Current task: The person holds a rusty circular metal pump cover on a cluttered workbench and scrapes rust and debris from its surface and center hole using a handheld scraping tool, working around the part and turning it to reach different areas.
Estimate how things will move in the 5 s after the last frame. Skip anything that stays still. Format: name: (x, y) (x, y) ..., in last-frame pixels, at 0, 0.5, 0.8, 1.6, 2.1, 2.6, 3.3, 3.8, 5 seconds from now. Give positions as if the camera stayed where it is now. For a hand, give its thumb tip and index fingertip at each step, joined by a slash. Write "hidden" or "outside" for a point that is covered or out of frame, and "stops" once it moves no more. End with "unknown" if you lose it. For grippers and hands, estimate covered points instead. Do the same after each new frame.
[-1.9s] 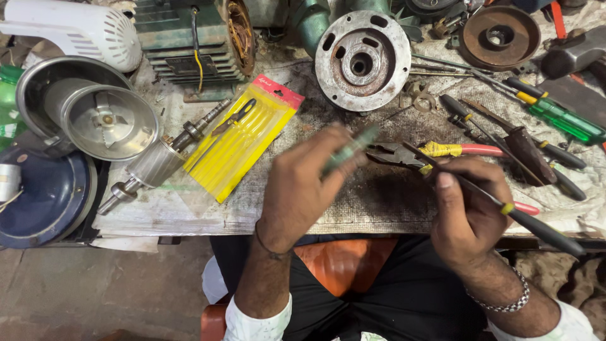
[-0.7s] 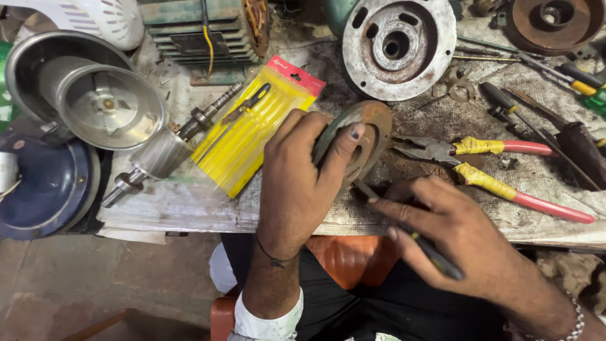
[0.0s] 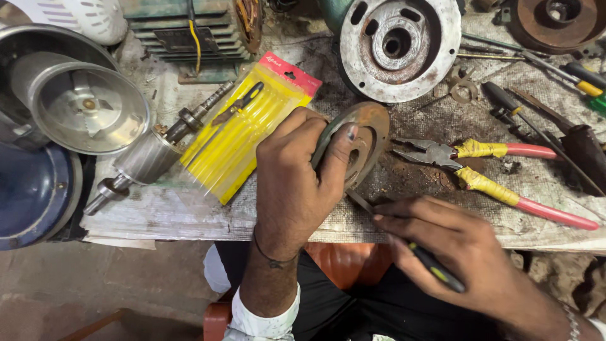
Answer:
rusty circular metal pump cover: (354, 147) (357, 144) (357, 143) (359, 144) (358, 146) (355, 146) (350, 145) (345, 146) (339, 146)
small file with black and yellow handle: (408, 242) (410, 236) (404, 245) (415, 237) (414, 239) (413, 233) (412, 235) (410, 228) (391, 234)
left hand: (350, 130)/(332, 137) (354, 128)/(334, 135) (353, 129)/(334, 134) (354, 131)/(337, 135) (353, 129)/(326, 128) (352, 124)/(324, 123) (344, 119)/(319, 122) (338, 122)/(315, 128) (329, 120)/(311, 126)
right hand: (399, 255)/(387, 225) (383, 227)/(378, 206) (388, 227)/(377, 208) (398, 223)/(383, 203) (387, 227)/(380, 212) (383, 222)/(380, 212) (383, 220)/(382, 210) (386, 215)/(381, 198) (376, 217)/(371, 202)

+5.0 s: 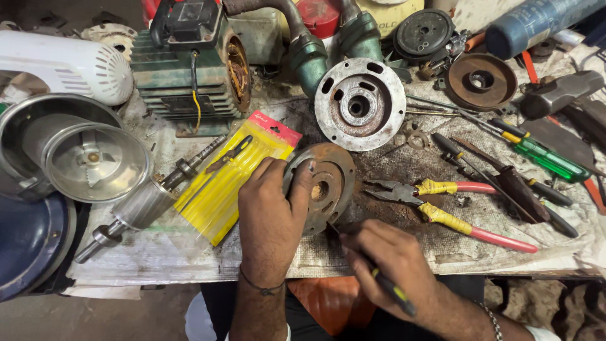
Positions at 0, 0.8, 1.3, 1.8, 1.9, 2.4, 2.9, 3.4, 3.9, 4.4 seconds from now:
small file with black and yellow handle: (373, 270) (389, 263) (392, 264) (403, 256) (402, 258) (392, 254) (386, 265) (387, 263) (379, 272) (373, 272)
right hand: (358, 254)/(352, 240) (367, 248)/(367, 237) (366, 259)/(353, 245) (392, 249)/(369, 236) (393, 255)/(370, 241) (365, 246)/(367, 235) (363, 244)/(360, 235) (361, 249)/(361, 240) (365, 252)/(360, 239) (361, 248)/(356, 233)

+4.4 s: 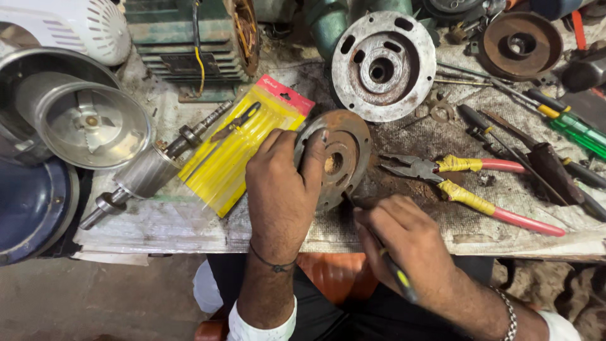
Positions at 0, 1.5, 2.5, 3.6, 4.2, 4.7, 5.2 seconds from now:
rusty circular metal pump cover: (333, 160) (334, 159) (342, 158) (339, 158) (340, 159) (378, 168) (376, 177)
small file with black and yellow handle: (382, 249) (403, 230) (388, 246) (413, 214) (477, 223) (488, 219) (492, 222)
left hand: (323, 137)/(304, 144) (323, 136)/(307, 145) (331, 139)/(310, 146) (330, 137)/(311, 143) (339, 146)/(310, 130) (355, 185)/(360, 171) (363, 197)/(341, 188)
right hand: (370, 224)/(366, 209) (379, 217)/(377, 208) (368, 214)/(365, 203) (374, 211)/(377, 209) (437, 204)/(434, 188) (460, 186)/(467, 180) (466, 188)/(475, 186)

